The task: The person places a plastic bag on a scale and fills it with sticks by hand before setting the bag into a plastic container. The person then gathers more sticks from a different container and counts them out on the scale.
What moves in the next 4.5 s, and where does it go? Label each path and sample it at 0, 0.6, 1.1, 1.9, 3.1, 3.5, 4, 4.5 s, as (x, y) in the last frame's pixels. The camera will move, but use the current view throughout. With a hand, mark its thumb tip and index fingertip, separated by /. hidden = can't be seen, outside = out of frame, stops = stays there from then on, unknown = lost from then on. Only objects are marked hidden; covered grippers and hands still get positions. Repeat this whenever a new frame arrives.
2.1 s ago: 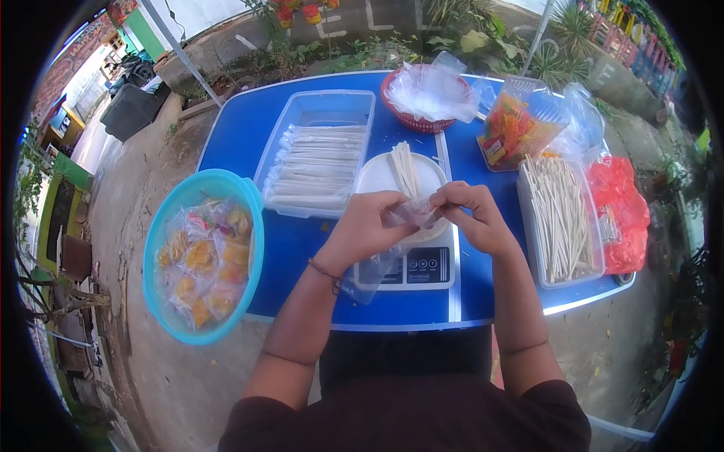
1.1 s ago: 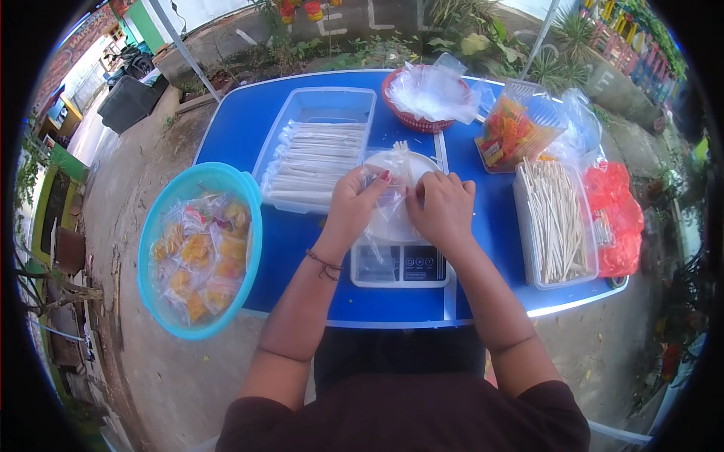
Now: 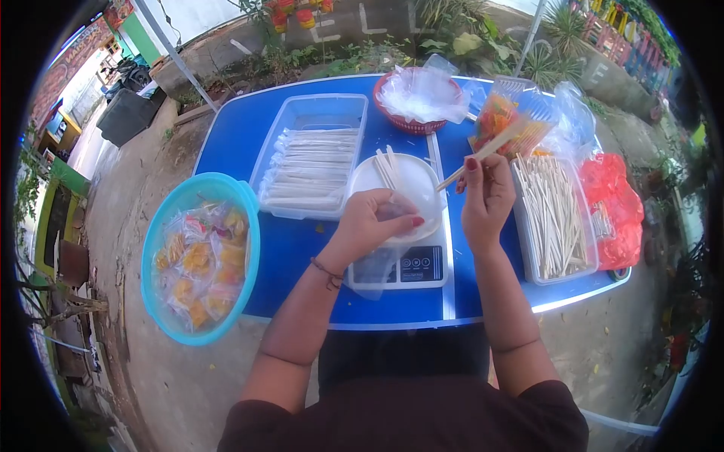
clear plastic bag: (379, 254) (379, 257) (392, 249) (388, 255) (378, 205) (381, 205) (386, 214) (394, 223)
bunch of pale sticks: (481, 154) (462, 160) (421, 234) (402, 258) (392, 210) (395, 210) (403, 172) (409, 173)
left hand: (413, 223)/(411, 212) (420, 222)/(415, 212) (417, 219)/(419, 208) (416, 219)/(420, 217) (357, 169)/(377, 164) (360, 172)/(376, 171) (374, 175)/(388, 179) (388, 187)/(404, 194)
right hand: (473, 161)/(468, 165) (448, 175)/(450, 176) (455, 168)/(464, 137) (415, 199)/(421, 195) (414, 204)/(424, 204) (416, 207)/(425, 207) (413, 203)/(423, 203) (422, 201)/(425, 198)

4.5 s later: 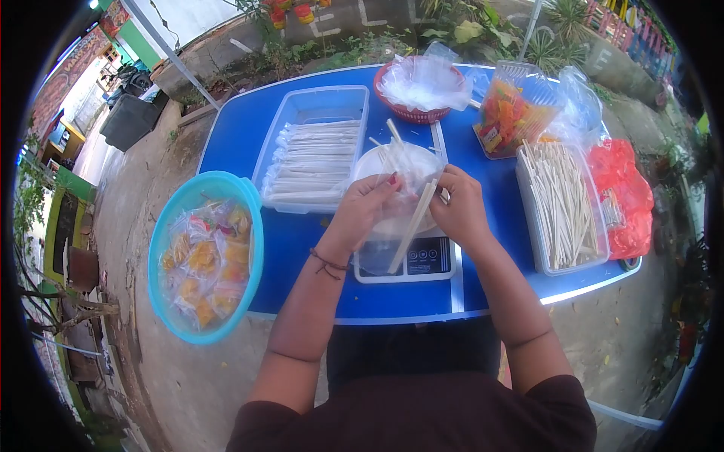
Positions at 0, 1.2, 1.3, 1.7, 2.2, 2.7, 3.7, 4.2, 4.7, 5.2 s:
clear plastic bag: (398, 215) (404, 212) (408, 217) (407, 223) (410, 220) (406, 222) (379, 197) (387, 207) (394, 210) (394, 211)
bunch of pale sticks: (409, 162) (456, 142) (473, 138) (507, 142) (456, 152) (416, 225) (406, 170) (408, 162) (420, 157) (450, 147)
left hand: (391, 177)/(408, 185) (401, 177)/(412, 179) (417, 197)/(418, 189) (423, 213)/(414, 195) (417, 204)/(415, 189) (413, 199)/(416, 191) (366, 165)/(373, 164) (385, 176)/(393, 169) (396, 181)/(406, 177) (407, 188)/(405, 179)
right hand: (427, 191)/(429, 188) (449, 158)/(453, 163) (461, 149)/(462, 159) (507, 141)/(496, 145) (455, 154)/(452, 144) (447, 163)/(441, 145) (420, 193)/(429, 197) (420, 187)/(423, 184) (421, 186)/(423, 181) (439, 160)/(444, 166)

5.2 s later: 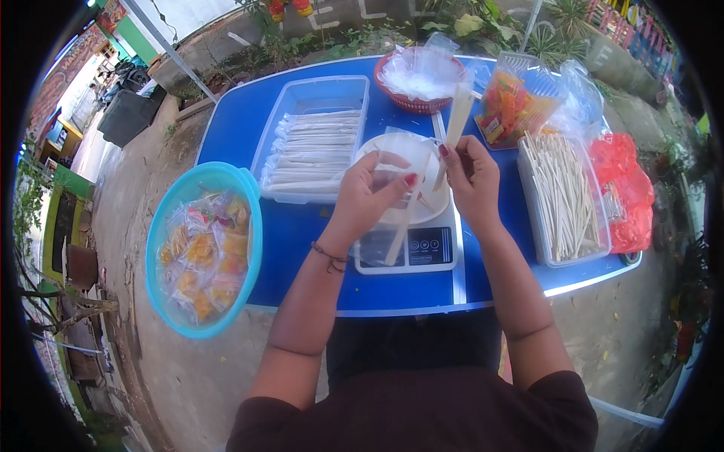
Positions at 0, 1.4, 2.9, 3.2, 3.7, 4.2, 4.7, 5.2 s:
clear plastic bag: (396, 200) (404, 217) (395, 202) (386, 181) (364, 146) (364, 150) (369, 151) (385, 161)
bunch of pale sticks: (452, 136) (496, 141) (402, 210) (400, 190) (381, 158) (383, 164) (386, 166) (400, 172)
left hand: (409, 177)/(407, 168) (424, 205)/(417, 188) (391, 164)/(394, 159) (365, 155)/(372, 148) (369, 150)/(373, 146) (369, 152)/(379, 145) (371, 151)/(380, 142) (389, 160)/(394, 156)
right hand: (442, 149)/(446, 155) (494, 140)/(482, 140) (432, 168)/(441, 158) (404, 196)/(420, 193) (418, 184)/(420, 176) (422, 188)/(427, 182) (437, 179)/(437, 174) (421, 179)/(422, 176)

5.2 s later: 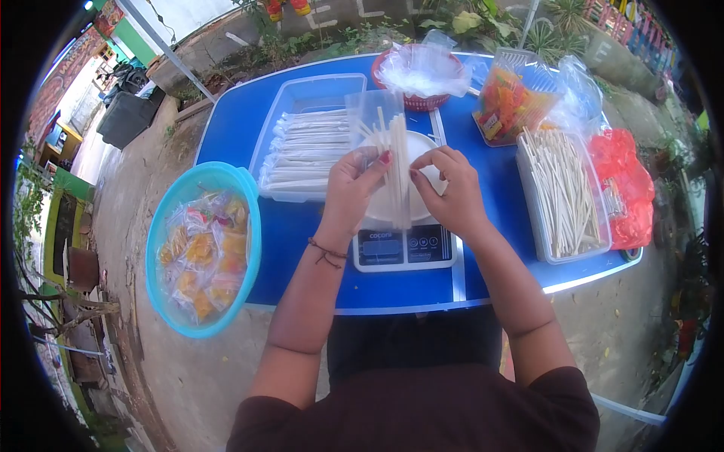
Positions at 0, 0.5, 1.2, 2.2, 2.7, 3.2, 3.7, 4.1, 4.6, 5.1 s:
clear plastic bag: (382, 158) (390, 164) (406, 186) (419, 205) (416, 200) (412, 200) (410, 194) (407, 185) (409, 184) (410, 176)
bunch of pale sticks: (397, 169) (399, 156) (471, 127) (501, 123) (481, 130) (466, 150) (433, 179) (415, 197) (421, 196) (421, 193)
left hand: (386, 157)/(392, 153) (396, 164)/(399, 161) (407, 182)/(410, 175) (423, 212)/(424, 194) (420, 202)/(420, 187) (420, 200)/(421, 186) (416, 193)/(416, 178) (408, 180)/(410, 167) (417, 194)/(416, 185) (415, 190)/(415, 181)
right hand: (419, 176)/(420, 173) (416, 176)/(418, 170) (466, 133)/(462, 138) (502, 127)/(495, 126) (484, 128)/(474, 126) (470, 132)/(474, 107) (462, 134)/(467, 112) (445, 149)/(446, 144) (443, 151)/(451, 143) (423, 166)/(427, 159)

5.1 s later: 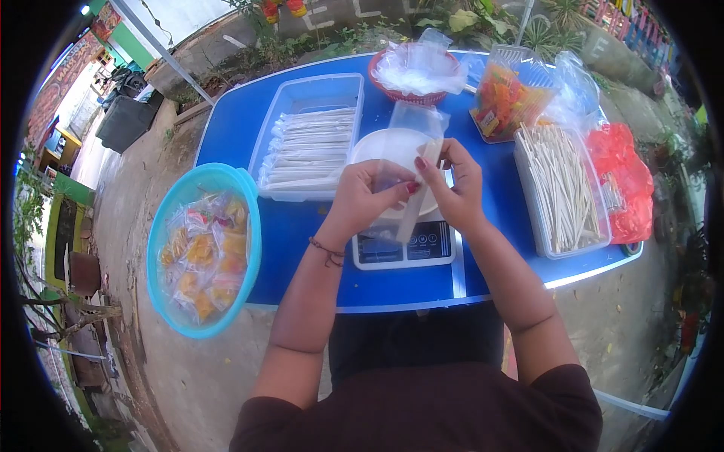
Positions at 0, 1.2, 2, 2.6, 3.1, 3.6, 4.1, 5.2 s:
clear plastic bag: (407, 173) (405, 126) (417, 140) (380, 147) (368, 153) (360, 149) stops
bunch of pale sticks: (419, 190) (422, 137) (435, 151) (399, 160) (392, 154) (376, 143) (375, 138) (382, 145)
left hand: (413, 187)/(412, 178) (397, 164)/(380, 138) (405, 169)/(402, 150) (381, 155)/(376, 138) (374, 158)/(364, 138) (356, 149)/(338, 132) (355, 147)/(340, 133) (363, 150)/(359, 137)
right hand: (420, 162)/(425, 156) (419, 158)/(421, 152) (421, 163)/(418, 158) (401, 188)/(405, 180) (407, 190)/(404, 172) (409, 178)/(414, 143) (417, 162)/(421, 144) (409, 183)/(394, 145)

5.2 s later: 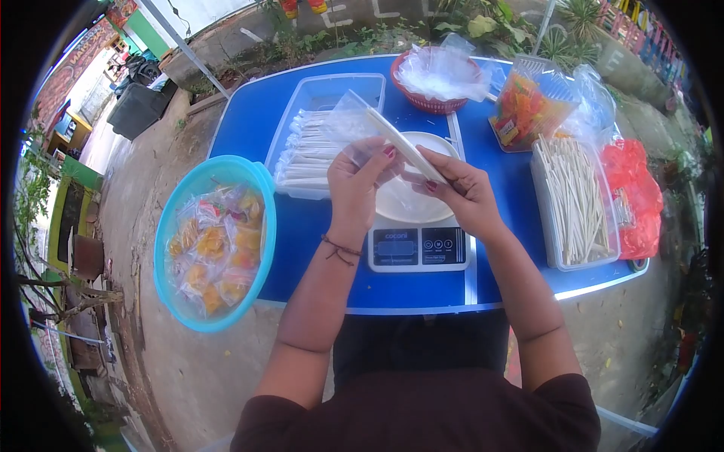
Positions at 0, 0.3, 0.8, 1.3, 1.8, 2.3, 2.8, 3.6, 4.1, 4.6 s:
clear plastic bag: (385, 149) (374, 144) (371, 145) (392, 164) (398, 169) (400, 166) (405, 162) (388, 152) (375, 147) (387, 142)
bunch of pale sticks: (405, 148) (397, 146) (384, 141) (405, 156) (404, 161) (411, 156) (414, 154) (408, 150) (391, 142) (404, 144)
left hand: (386, 152)/(382, 138) (384, 152)/(381, 142) (391, 150)/(387, 139) (375, 141)/(379, 132) (345, 137)/(349, 131) (351, 137)/(354, 130) (354, 137)/(355, 129) (402, 158)/(404, 148) (372, 141)/(374, 132) (398, 153)/(402, 145)
right hand: (430, 188)/(418, 149) (435, 189)/(417, 155) (437, 183)/(416, 156) (436, 183)/(422, 161) (439, 182)/(422, 167) (445, 176)/(432, 162) (447, 170)/(435, 159) (438, 175)/(429, 161) (434, 173)/(429, 160) (432, 180)/(427, 161)

